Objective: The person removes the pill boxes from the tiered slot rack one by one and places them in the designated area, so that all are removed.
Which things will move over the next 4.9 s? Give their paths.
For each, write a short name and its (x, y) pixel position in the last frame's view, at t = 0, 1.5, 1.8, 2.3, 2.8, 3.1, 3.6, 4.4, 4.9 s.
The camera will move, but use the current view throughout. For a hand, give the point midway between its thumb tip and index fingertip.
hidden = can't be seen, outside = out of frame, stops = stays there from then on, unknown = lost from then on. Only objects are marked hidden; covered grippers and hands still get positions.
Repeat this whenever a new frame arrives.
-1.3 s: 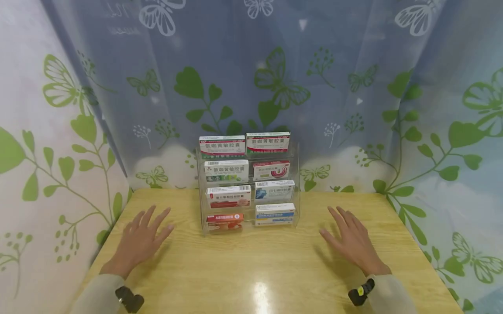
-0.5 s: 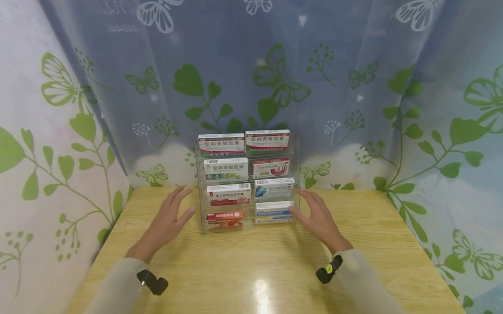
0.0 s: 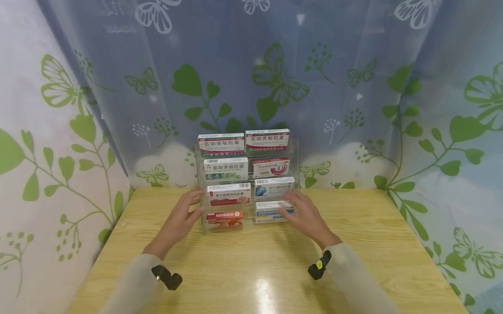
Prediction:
white and blue pill box with yellow stripe: (273, 212) (263, 233) (262, 247) stops
red and orange pill box: (226, 219) (226, 219) (226, 219) (226, 219) (226, 219) (226, 219) (225, 219) (241, 208) (286, 215)
right hand: (278, 200) (277, 218) (275, 230) (275, 234) (270, 215) (255, 208) (239, 211) (256, 197) (300, 201)

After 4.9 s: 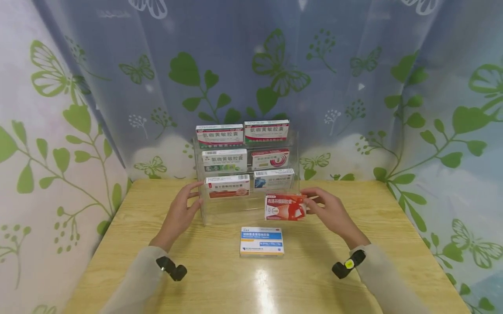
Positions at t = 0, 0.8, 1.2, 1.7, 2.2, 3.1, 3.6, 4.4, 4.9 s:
red and orange pill box: (285, 208) (307, 241) (303, 241) stops
white pill box with blue head graphic: (273, 179) (273, 179) (273, 179) (273, 179) (273, 179) (272, 180) (273, 180) (302, 172) (349, 208)
right hand: (299, 194) (316, 225) (312, 225) (315, 217) (300, 180) (276, 176) (279, 173) (311, 163) (354, 194)

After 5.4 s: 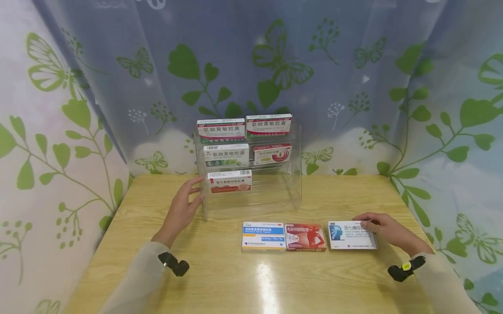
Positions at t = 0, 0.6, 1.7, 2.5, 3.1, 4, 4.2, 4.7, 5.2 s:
white pill box with dark red band: (229, 181) (229, 181) (229, 181) (229, 181) (229, 180) (328, 173) (354, 181) (385, 211) (393, 230)
right hand: (351, 217) (343, 221) (312, 175) (253, 172) (245, 172) (343, 160) (369, 170) (394, 194) (399, 210)

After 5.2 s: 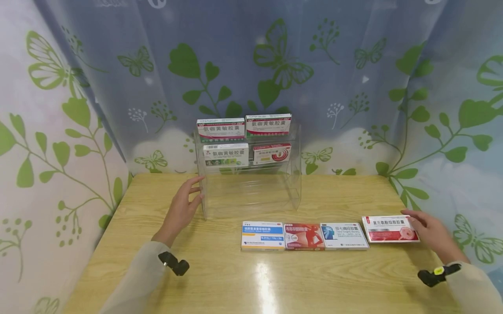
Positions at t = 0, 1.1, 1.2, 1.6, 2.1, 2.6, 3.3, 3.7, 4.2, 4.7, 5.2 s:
white pill box with dark red band: (391, 229) (383, 236) (388, 238) stops
white pill box with red circular arcs: (272, 154) (272, 154) (272, 154) (272, 154) (272, 154) (272, 154) (267, 156) (267, 148) (276, 175) (271, 241) (267, 265)
right hand: (397, 210) (390, 219) (392, 216) (372, 188) (322, 157) (287, 146) (276, 151) (279, 143) (290, 170) (285, 227) (279, 250)

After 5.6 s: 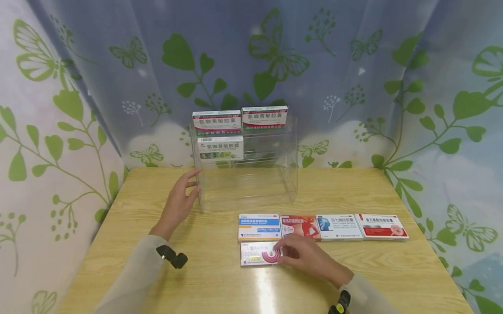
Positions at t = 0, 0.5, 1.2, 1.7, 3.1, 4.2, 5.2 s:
white pill box with green pictures: (221, 148) (221, 148) (221, 148) (221, 148) (259, 156) (312, 254) (306, 254)
right hand: (275, 250) (273, 245) (263, 167) (247, 144) (280, 149) (324, 236) (322, 237)

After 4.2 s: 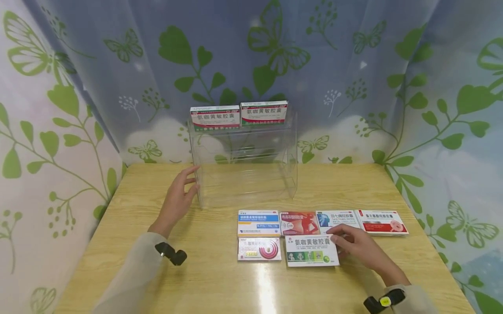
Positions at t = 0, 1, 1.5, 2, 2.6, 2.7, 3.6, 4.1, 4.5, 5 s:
white pill box with magenta and green bands: (264, 113) (264, 113) (264, 113) (264, 113) (263, 114) (263, 115) (316, 128) (348, 204) (360, 253) (360, 253)
right hand: (324, 232) (322, 233) (315, 180) (295, 127) (277, 108) (278, 109) (332, 130) (362, 196) (367, 232) (368, 236)

